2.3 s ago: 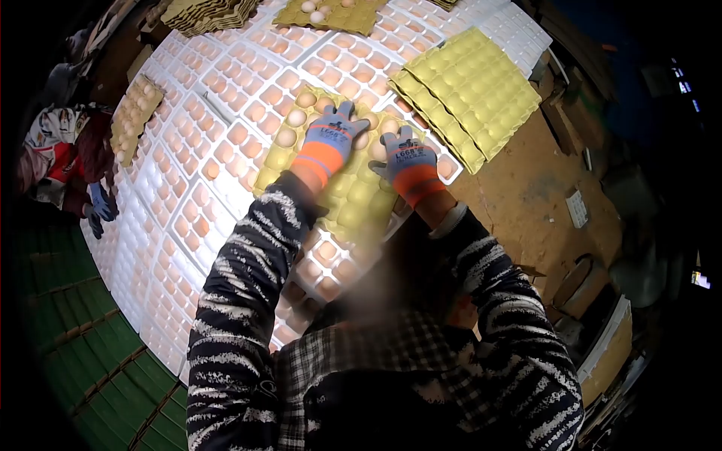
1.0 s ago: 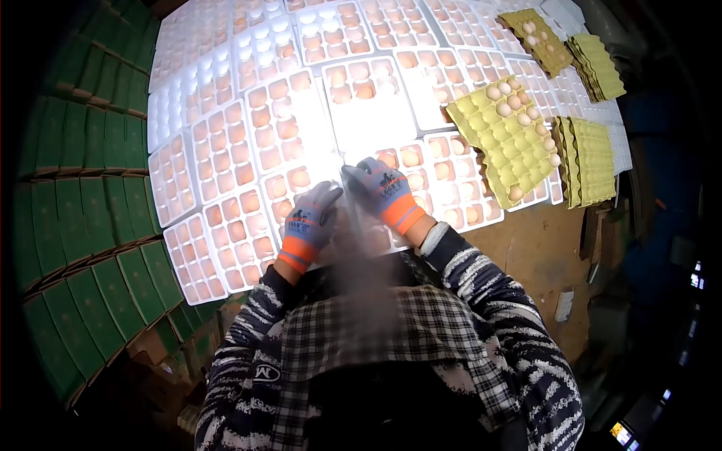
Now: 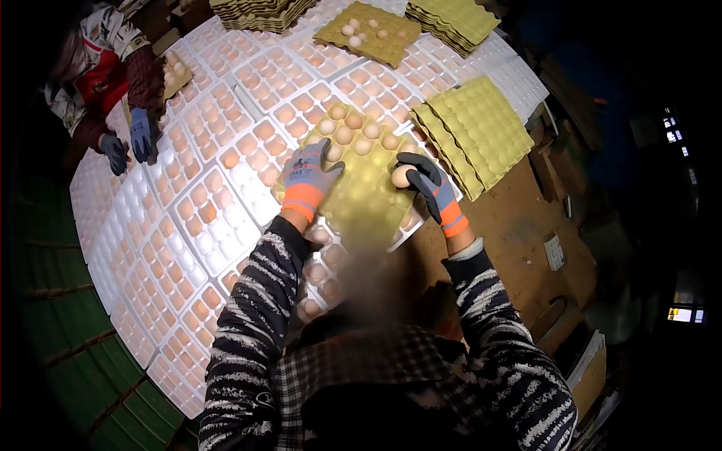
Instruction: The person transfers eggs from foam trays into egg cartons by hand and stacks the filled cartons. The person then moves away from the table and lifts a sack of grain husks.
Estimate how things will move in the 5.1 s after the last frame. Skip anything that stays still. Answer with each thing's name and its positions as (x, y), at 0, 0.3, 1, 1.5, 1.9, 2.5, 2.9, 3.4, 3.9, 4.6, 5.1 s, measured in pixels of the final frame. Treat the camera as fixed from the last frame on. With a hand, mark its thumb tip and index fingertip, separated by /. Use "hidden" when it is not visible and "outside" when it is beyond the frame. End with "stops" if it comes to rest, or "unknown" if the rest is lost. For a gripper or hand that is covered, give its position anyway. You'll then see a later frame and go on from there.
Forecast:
handful of eggs: (332, 153) (311, 140) (323, 122) (228, 219) (202, 218) hidden hidden hidden hidden hidden hidden
handful of eggs: (403, 176) (366, 144) (375, 125) (244, 189) (236, 197) hidden hidden hidden hidden hidden hidden
handful of eggs: hidden hidden hidden hidden hidden (316, 135) (359, 113) (340, 105) (409, 125) (200, 264) (161, 261)
handful of eggs: hidden hidden hidden hidden hidden (372, 129) (395, 139) (433, 157) (440, 159) (221, 242) (156, 244)
left hand: (337, 168)/(324, 146) (314, 140)/(310, 129) (336, 128)/(321, 118) (233, 220)/(223, 205) (207, 224)/(201, 209) (316, 151)/(318, 122) (356, 119)/(367, 108) (350, 111)/(337, 103) (409, 145)/(411, 140) (213, 273)/(201, 256) (173, 262)/(150, 252)
right hand: (400, 178)/(394, 162) (374, 150)/(361, 140) (374, 137)/(371, 115) (245, 191)/(234, 184) (232, 199)/(224, 192) (369, 134)/(371, 122) (389, 146)/(395, 134) (438, 162)/(436, 139) (435, 168)/(442, 148) (229, 250)/(217, 241) (151, 250)/(149, 242)

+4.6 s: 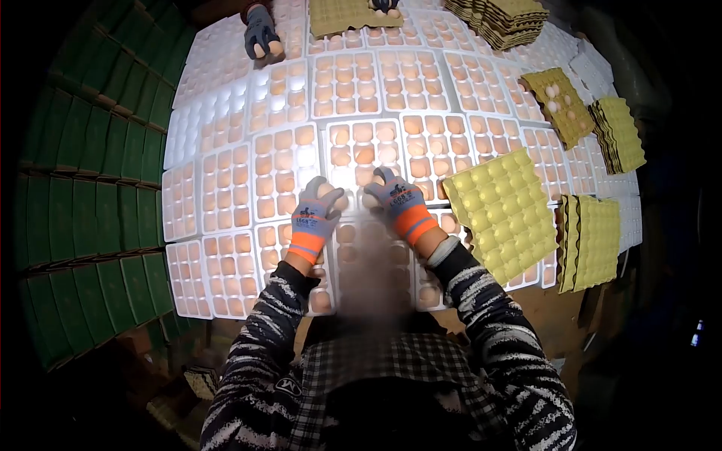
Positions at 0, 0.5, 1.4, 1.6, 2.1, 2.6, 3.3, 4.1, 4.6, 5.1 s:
yellow pulp egg tray: (502, 216) (502, 216) (502, 216) (511, 218) (538, 215) (599, 239) (594, 238) (593, 243) (603, 236) (688, 186)
small stack of yellow egg trays: (589, 241) (589, 241) (589, 241) (589, 241) (589, 241) (589, 241) (589, 241) (589, 245) (600, 238) (676, 179)
handful of eggs: (332, 196) (286, 164) hidden hidden hidden hidden hidden hidden hidden hidden
handful of eggs: (373, 193) (301, 146) hidden hidden hidden hidden hidden hidden hidden hidden
left hand: (338, 213)/(340, 190) (299, 174)/(281, 148) (326, 181)/(313, 158) (355, 180)/(354, 150) (399, 185)/(405, 161) (403, 185)/(410, 159) (543, 236)/(544, 225) (570, 224)/(565, 215) (515, 187)/(524, 167) (519, 187)/(526, 169)
right hand: (376, 206)/(369, 189) (292, 148)/(291, 139) (392, 210)/(388, 199) (448, 225)/(464, 192) (530, 266)/(532, 246) (574, 257)/(593, 226) (580, 234)/(593, 216) (571, 246)/(588, 225) (587, 246)/(604, 220) (682, 232)/(693, 212)

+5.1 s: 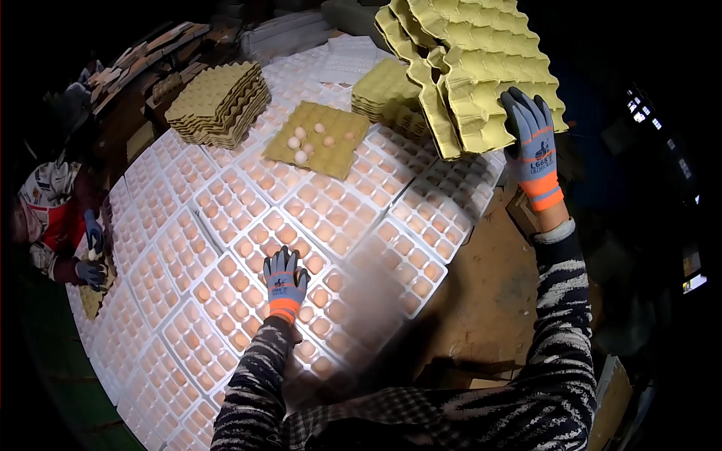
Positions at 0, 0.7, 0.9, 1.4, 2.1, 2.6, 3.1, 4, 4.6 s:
yellow pulp egg tray: (491, 65) (419, 67) (419, 68) (405, 87) (363, 33) (197, 15) (184, 74) (198, 49) (198, 49)
small stack of yellow egg trays: (465, 81) (409, 79) (409, 82) (394, 99) (347, 50) (206, 30) (211, 72) (213, 62) (213, 62)
thick stack of yellow egg trays: (389, 96) (389, 96) (389, 96) (375, 107) (302, 68) (215, 50) (229, 83) stops
olive pulp tray with a few eggs: (317, 139) (317, 139) (317, 139) (317, 139) (317, 139) (317, 139) (317, 139) (302, 144) (164, 298)
left hand: (303, 274)/(297, 253) (345, 208)/(334, 185) (400, 149)/(385, 132) (399, 124)/(392, 124) (349, 123)/(339, 115) (148, 63)/(169, 54) (200, 113)/(211, 111) (247, 172)/(242, 160) (195, 276)/(185, 277)
right hand: (513, 132)/(501, 97) (446, 93)/(432, 86) (446, 96)/(431, 91) (444, 86)/(442, 82) (425, 52)/(430, 37) outside/(254, 1) (245, 43)/(247, 40) (328, 154)/(345, 129) (431, 231)/(431, 206)

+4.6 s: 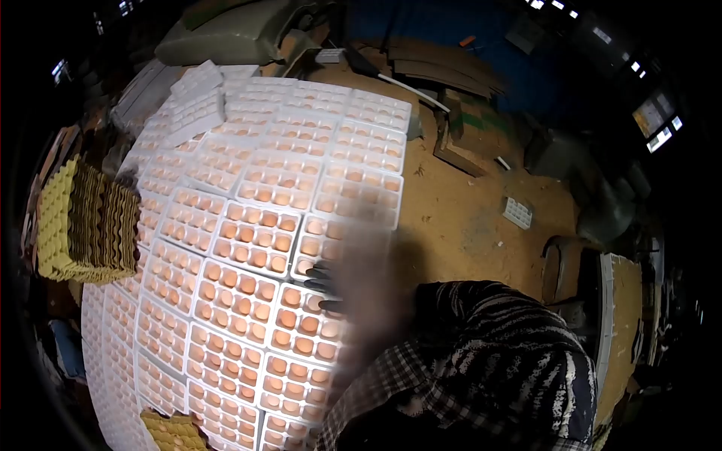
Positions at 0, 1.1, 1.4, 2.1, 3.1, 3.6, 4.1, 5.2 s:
sack of grain husks: hidden (415, 209) (415, 209) (415, 209) (418, 190) (419, 180) (425, 190) (420, 215)
left hand: (181, 406)/(175, 407) (432, 171)/(423, 165) (422, 165)/(418, 164) (424, 176)/(420, 182) (413, 178)/(415, 181) (431, 175)/(429, 174) (454, 208)/(452, 211) (443, 230)/(438, 229)
right hand: (327, 303)/(314, 273) (463, 191)/(460, 189) (449, 166)/(445, 169) (420, 172)/(417, 173) (421, 170)/(421, 172) (437, 169)/(436, 170) (473, 199)/(470, 201) (425, 168)/(426, 169)

